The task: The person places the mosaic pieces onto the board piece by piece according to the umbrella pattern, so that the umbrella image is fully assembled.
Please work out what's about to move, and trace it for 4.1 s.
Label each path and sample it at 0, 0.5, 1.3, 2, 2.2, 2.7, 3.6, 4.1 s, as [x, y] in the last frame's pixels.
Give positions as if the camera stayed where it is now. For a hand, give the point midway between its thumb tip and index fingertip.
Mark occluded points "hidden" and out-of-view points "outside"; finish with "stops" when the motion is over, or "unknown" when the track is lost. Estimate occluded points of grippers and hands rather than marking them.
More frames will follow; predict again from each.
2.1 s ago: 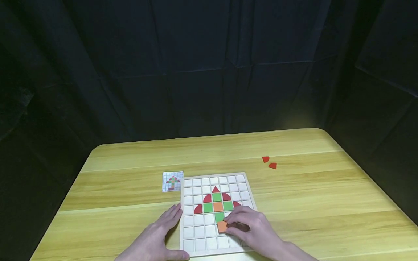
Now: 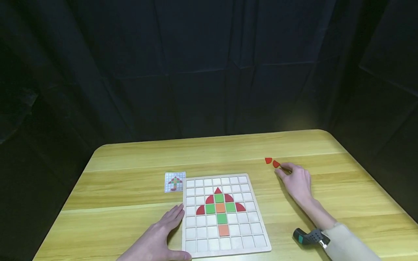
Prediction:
red quarter-circle tile: [276, 164] [272, 163] [268, 177] [236, 216] [229, 229] [224, 242] stops
right hand: [282, 165] [276, 161] [274, 174] [242, 213] [235, 224] [231, 238] [233, 235] [266, 178]

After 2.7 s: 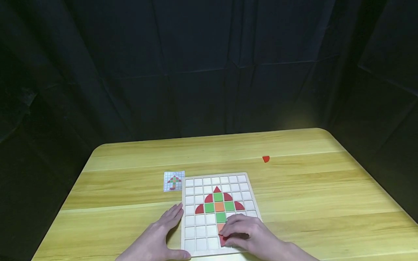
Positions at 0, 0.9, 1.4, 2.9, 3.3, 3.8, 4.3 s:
red quarter-circle tile: [266, 159] [266, 159] [266, 159] [250, 161] [250, 160] [246, 158] [249, 164]
right hand: [230, 236] [232, 234] [265, 177] [260, 158] [258, 161] [251, 157] [253, 163]

